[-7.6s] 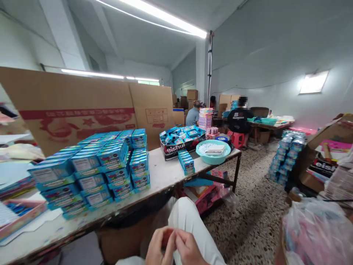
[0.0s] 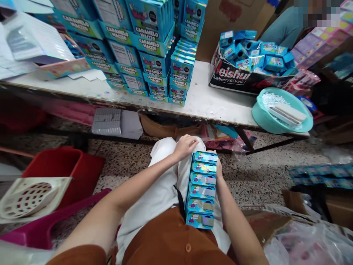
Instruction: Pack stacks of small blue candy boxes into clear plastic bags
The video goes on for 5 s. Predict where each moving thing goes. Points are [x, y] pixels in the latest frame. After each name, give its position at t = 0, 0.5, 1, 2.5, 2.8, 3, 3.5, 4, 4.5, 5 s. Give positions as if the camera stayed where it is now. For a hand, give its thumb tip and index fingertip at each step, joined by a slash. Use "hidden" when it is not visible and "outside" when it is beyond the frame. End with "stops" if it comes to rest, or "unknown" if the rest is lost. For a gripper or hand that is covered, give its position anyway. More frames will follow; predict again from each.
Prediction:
tray of blue candy boxes: [202, 189] [202, 193] [202, 193] [201, 192] [204, 194] [204, 196] [204, 201] [203, 194] [199, 188] [203, 188]
clear plastic bag: [197, 144] [209, 136] [206, 133] [199, 141] [202, 140] [203, 142] [201, 147] [200, 150] [201, 147] [202, 144]
left hand: [197, 142]/[196, 144] [206, 131]/[203, 132] [192, 131]/[194, 132] [191, 143]/[192, 135] [196, 141]/[194, 135] [197, 144]/[194, 137] [193, 154]/[191, 147] [188, 165]/[190, 156] [189, 152]/[190, 150] [194, 149]/[194, 148]
right hand: [212, 152]/[204, 156] [214, 133]/[213, 135] [222, 138]/[217, 130] [209, 149]/[211, 140] [211, 149]/[214, 140] [211, 153]/[214, 142] [209, 162]/[212, 146] [212, 165]/[211, 155] [211, 162]/[214, 160] [212, 154]/[209, 152]

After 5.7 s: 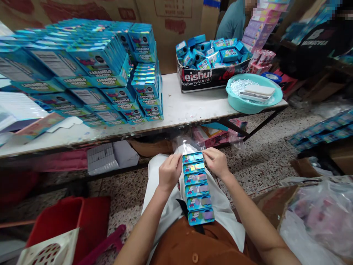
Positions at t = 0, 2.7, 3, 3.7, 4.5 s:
tray of blue candy boxes: [197, 188] [195, 160] [196, 175] [202, 191] [206, 189]
clear plastic bag: [189, 146] [192, 143] [193, 150] [198, 166] [206, 183]
right hand: [204, 154]/[199, 154] [207, 161]/[205, 166] [209, 163]/[207, 168] [214, 192]/[215, 201] [223, 224]/[228, 235]

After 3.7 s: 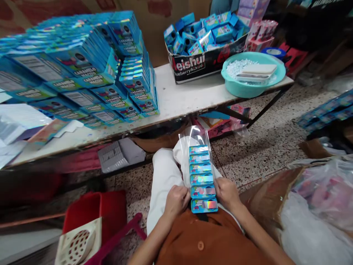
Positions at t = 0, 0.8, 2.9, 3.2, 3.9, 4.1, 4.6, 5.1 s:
tray of blue candy boxes: [202, 179] [205, 176] [210, 88] [213, 87] [210, 89] stops
clear plastic bag: [197, 156] [205, 170] [210, 87] stops
tray of blue candy boxes: [135, 76] [135, 76] [135, 76] [135, 76] [135, 76] [135, 76] [133, 77] [145, 80]
left hand: [188, 189]/[186, 198] [190, 210]/[185, 219] [208, 80]/[207, 87] [206, 87]/[198, 92] [79, 188]/[72, 185] [86, 135]/[83, 126] [135, 102]/[125, 98] unknown
right hand: [214, 179]/[216, 187] [223, 207]/[229, 216] [217, 80]/[212, 85] [224, 83]/[221, 90] [156, 86]/[159, 84] [142, 66]/[148, 76] [135, 67]/[144, 85] [148, 69]/[153, 87]

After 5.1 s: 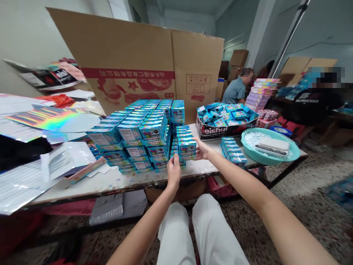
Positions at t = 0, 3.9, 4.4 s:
tray of blue candy boxes: [186, 143] outside outside
clear plastic bag: hidden outside [211, 249]
right hand: [192, 138]/[191, 149] [267, 262]/[256, 242] [211, 248]/[213, 242]

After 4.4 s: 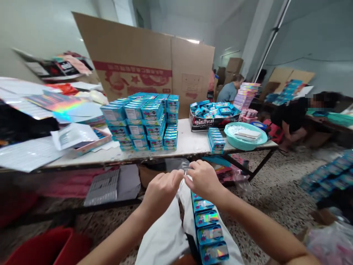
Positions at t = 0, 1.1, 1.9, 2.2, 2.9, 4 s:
tray of blue candy boxes: [207, 223] [207, 223] [204, 213] [207, 218] [213, 219] [209, 212]
clear plastic bag: [185, 174] [196, 163] [196, 176] [196, 172] [202, 173] [203, 175]
left hand: [177, 178]/[180, 179] [185, 170]/[187, 166] [190, 184]/[188, 177] unknown
right hand: [185, 175]/[188, 176] [210, 167]/[205, 159] [206, 184]/[204, 174] [206, 181]/[206, 171] [213, 187]/[210, 178] [213, 180]/[211, 181]

